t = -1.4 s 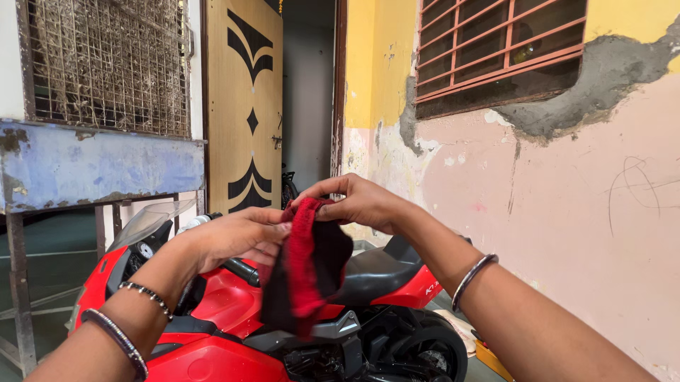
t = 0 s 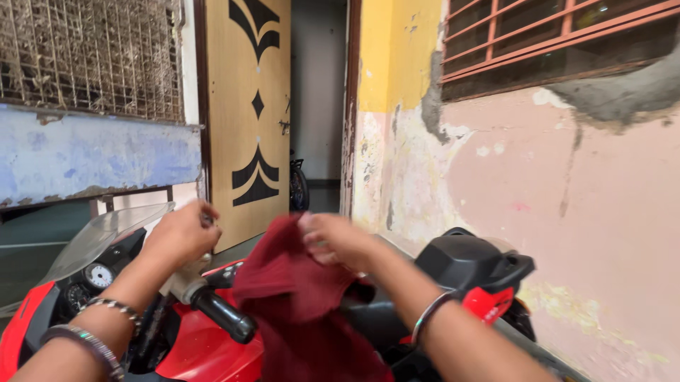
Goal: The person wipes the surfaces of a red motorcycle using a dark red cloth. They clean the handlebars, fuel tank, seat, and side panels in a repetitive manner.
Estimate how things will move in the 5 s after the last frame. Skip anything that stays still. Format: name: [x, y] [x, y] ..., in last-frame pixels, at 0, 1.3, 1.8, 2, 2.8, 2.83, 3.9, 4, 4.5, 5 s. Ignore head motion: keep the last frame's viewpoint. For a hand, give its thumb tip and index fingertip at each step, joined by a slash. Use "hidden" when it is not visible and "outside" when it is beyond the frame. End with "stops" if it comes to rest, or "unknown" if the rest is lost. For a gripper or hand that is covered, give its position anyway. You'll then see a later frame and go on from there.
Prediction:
dark red and black cloth: [297, 297] [264, 308] [258, 313] [263, 303] [259, 311] [259, 313] outside outside outside [21, 339]
left hand: [216, 230]/[211, 216] [207, 243]/[203, 235] [204, 240]/[210, 242] [207, 242]/[213, 246] [202, 236]/[216, 241] [201, 236]/[215, 241] [174, 344]/[147, 315] [172, 346]/[148, 316] [164, 331]/[150, 313] [8, 312]/[27, 290]
right hand: [307, 218]/[299, 227] [218, 296]/[217, 264] [226, 262]/[226, 256] [219, 258]/[222, 256] [223, 273]/[229, 261] [221, 275]/[228, 260] [151, 361]/[161, 342] [144, 360]/[153, 343] outside outside

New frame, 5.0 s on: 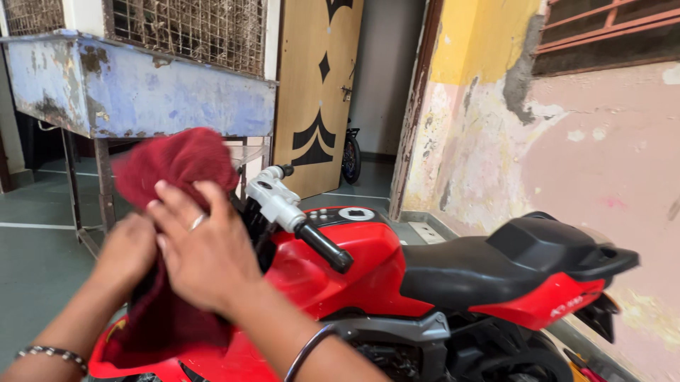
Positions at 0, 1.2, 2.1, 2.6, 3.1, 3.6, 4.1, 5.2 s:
dark red and black cloth: [175, 228] [193, 182] [207, 250] [264, 287] [228, 305] [183, 328] [336, 349] [362, 273]
left hand: [151, 210]/[161, 196] [151, 196]/[165, 206] [183, 224]/[174, 216] [252, 307]/[230, 260] [133, 341]/[149, 317] [104, 333]/[119, 306] [158, 321]/[179, 303] [288, 214]/[306, 209]
right hand: [158, 237]/[153, 203] [173, 230]/[184, 199] [186, 310]/[161, 287] [281, 328]/[252, 314] [213, 339]/[220, 327] outside/[161, 374] [316, 333]/[319, 318] [405, 224]/[413, 237]

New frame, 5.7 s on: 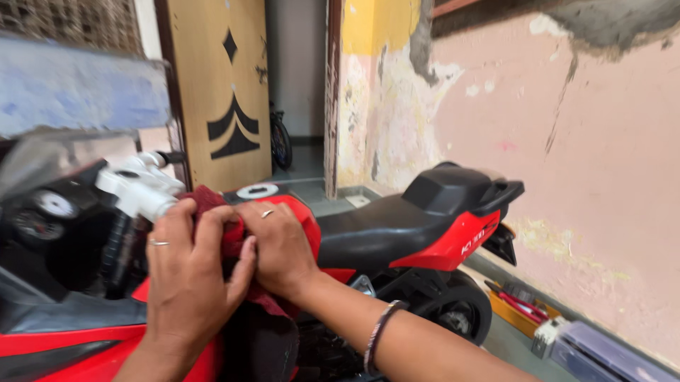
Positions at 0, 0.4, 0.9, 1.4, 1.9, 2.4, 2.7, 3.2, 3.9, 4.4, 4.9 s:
dark red and black cloth: [239, 265] [230, 285] [320, 256] [386, 246] [340, 230] [341, 220] [356, 247] [352, 233] [352, 247] [365, 230] [398, 199]
left hand: [251, 241]/[229, 209] [228, 261]/[235, 230] [316, 268]/[340, 228] [351, 202]/[384, 168] [321, 180]/[295, 198] [297, 206]/[288, 210] [299, 212]/[293, 216] [329, 212]/[296, 215] [324, 192]/[312, 199] [348, 152]/[349, 149] [352, 94]/[340, 74]
right hand: [247, 233]/[237, 210] [235, 245]/[234, 211] [343, 206]/[338, 203] [459, 178]/[439, 188] [316, 225]/[313, 207] [310, 212]/[314, 213] [328, 258]/[321, 233] [328, 218]/[330, 209] [361, 221]/[396, 221] [385, 179]/[393, 183] [448, 95]/[446, 108]

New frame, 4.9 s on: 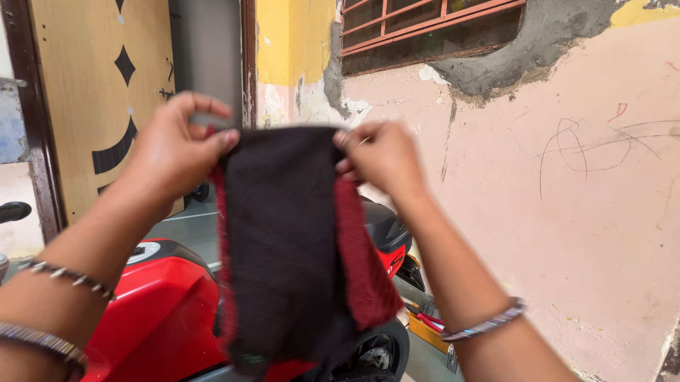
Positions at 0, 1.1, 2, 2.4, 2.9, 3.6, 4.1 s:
dark red and black cloth: [297, 244] [263, 301] [256, 301] [302, 304] [310, 283] [318, 286] [345, 257]
left hand: [237, 138]/[226, 116] [190, 304]/[184, 240] [188, 302]/[186, 239] [179, 305]/[163, 268] [273, 230]/[256, 255] [270, 225]/[258, 241] [287, 234]/[266, 253]
right hand: [341, 138]/[343, 148] [217, 268]/[226, 267] [210, 256]/[218, 264] [272, 281]/[269, 262] [280, 241]/[289, 234] [283, 259]/[284, 249] [340, 211]/[348, 203]

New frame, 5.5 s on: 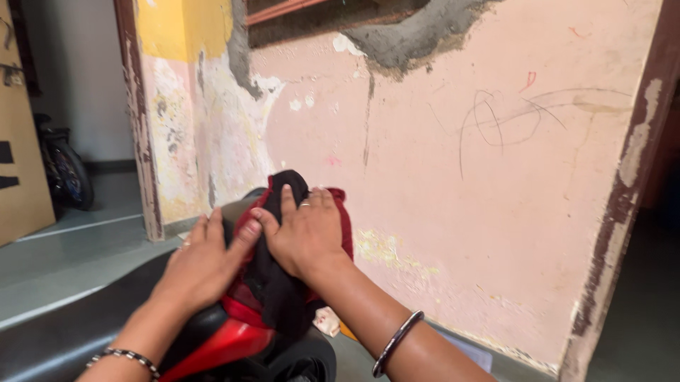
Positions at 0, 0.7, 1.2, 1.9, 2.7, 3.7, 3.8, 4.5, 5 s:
dark red and black cloth: [287, 255] [266, 279] [252, 282] [249, 240] [238, 276] [166, 286] [161, 283] [143, 351] [165, 293]
left hand: [247, 226]/[209, 209] [214, 210]/[212, 208] [195, 203]/[203, 213] [165, 197]/[198, 215] [197, 218]/[190, 212] [90, 233]/[74, 235] [80, 223]/[77, 233] [45, 220]/[71, 247] [63, 226]/[85, 250]
right hand: [255, 212]/[291, 183] [248, 236]/[270, 220] [219, 260]/[218, 226] [203, 204]/[240, 197] [193, 246]/[202, 217] [109, 270]/[110, 258] [110, 269]/[113, 260] [48, 337]/[75, 299] [102, 264]/[146, 251]

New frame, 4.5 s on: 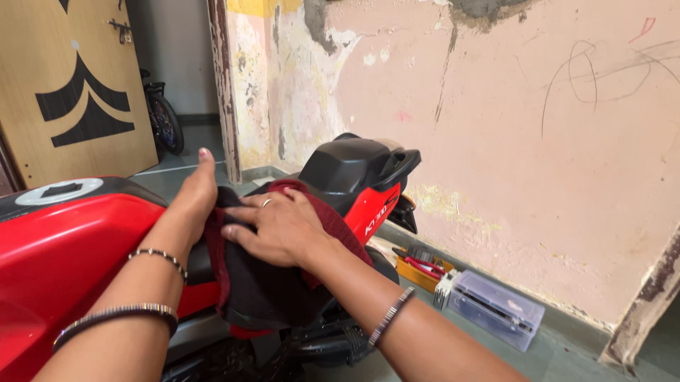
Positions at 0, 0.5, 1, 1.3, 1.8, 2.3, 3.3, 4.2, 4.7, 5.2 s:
dark red and black cloth: [282, 255] [277, 221] [281, 225] [252, 254] [156, 274] [176, 254] [236, 291] [220, 379] [196, 380] [241, 295]
left hand: [203, 150]/[209, 177] [216, 156]/[218, 180] [237, 172]/[212, 149] [161, 148]/[112, 150] [58, 113]/[32, 131] [157, 150]/[120, 157] [162, 346]/[168, 274] outside/[77, 362] outside/[83, 360] [205, 322]/[201, 240]
right hand: [227, 232]/[231, 211] [237, 190]/[260, 186] [237, 199]/[241, 195] [196, 218]/[201, 203] [100, 203]/[98, 192] [139, 192]/[136, 171] [181, 289]/[188, 226] [211, 352]/[165, 348] [192, 351]/[148, 350] [216, 250]/[206, 221]

